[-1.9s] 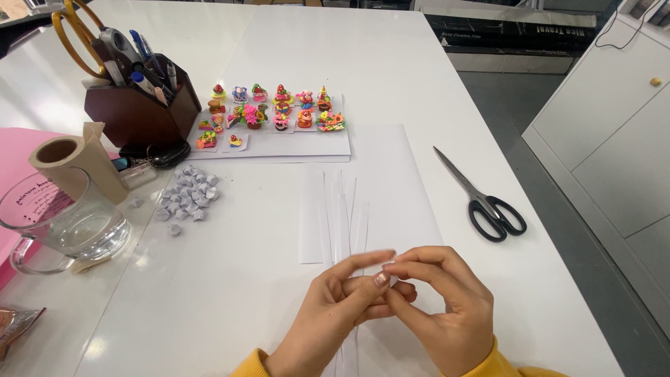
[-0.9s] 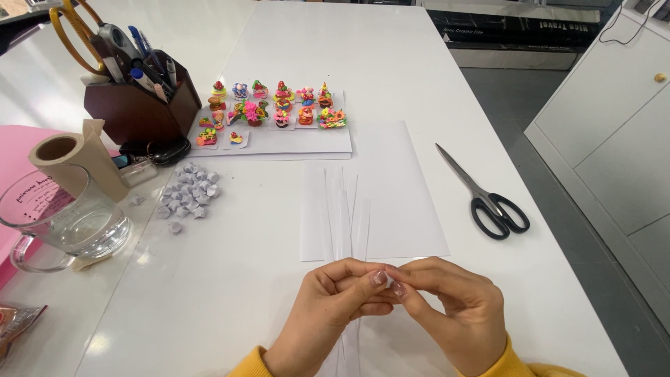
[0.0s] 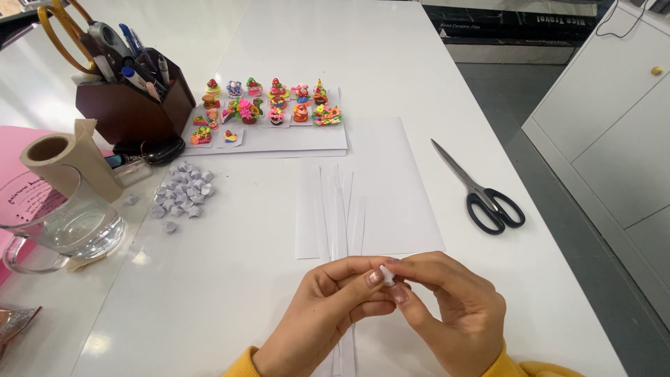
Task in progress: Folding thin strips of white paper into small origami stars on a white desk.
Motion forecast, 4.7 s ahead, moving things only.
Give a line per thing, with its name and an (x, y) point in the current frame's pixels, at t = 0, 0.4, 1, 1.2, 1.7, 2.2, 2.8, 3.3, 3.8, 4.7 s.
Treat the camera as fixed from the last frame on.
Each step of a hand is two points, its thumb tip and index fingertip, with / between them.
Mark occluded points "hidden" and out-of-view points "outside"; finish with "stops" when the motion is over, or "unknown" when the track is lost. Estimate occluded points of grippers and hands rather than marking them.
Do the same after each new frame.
small white origami star: (387, 275) (380, 271) (381, 274) (383, 272) (389, 280) (388, 283) (385, 286) (381, 275) (373, 278) (381, 266)
left hand: (379, 272)/(402, 268) (371, 263)/(375, 271) (376, 271)/(380, 274) (378, 270)/(375, 278) (381, 280)/(388, 277) (384, 279)/(388, 281) (378, 273)/(387, 286) (387, 283)/(390, 274) (370, 260)/(380, 271) (378, 278)/(387, 260)
right hand: (396, 289)/(389, 270) (397, 288)/(388, 276) (394, 278)/(395, 278) (398, 274)/(397, 273) (397, 284)/(396, 280) (402, 281)/(402, 286) (398, 283)/(397, 284) (398, 274)/(393, 282) (383, 285)/(381, 273) (393, 279)/(389, 255)

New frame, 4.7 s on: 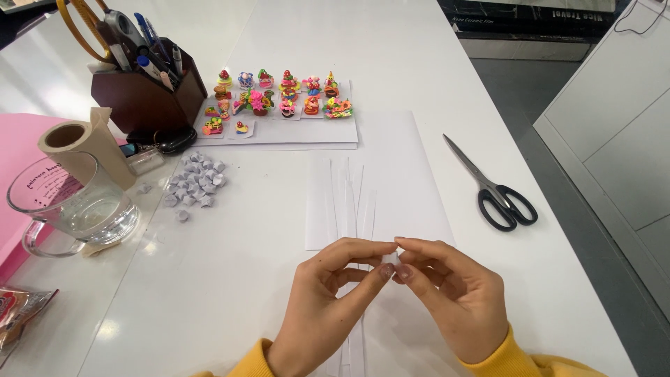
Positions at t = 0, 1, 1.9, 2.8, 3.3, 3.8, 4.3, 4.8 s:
small white origami star: (392, 259) (392, 262) (393, 276) (373, 259) hidden hidden hidden hidden
left hand: (389, 270)/(398, 252) (391, 270)/(396, 257) (397, 289)/(398, 269) (380, 268)/(369, 249) (212, 175)/(203, 166) (275, 193)/(269, 171) (328, 227)/(336, 225) (324, 226)/(333, 224)
right hand: (403, 272)/(399, 248) (393, 282)/(402, 270) (406, 280)/(405, 274) (405, 278)/(403, 250) (404, 266)/(401, 242) (387, 254)/(382, 234) (353, 203)/(355, 176) (351, 204)/(357, 187)

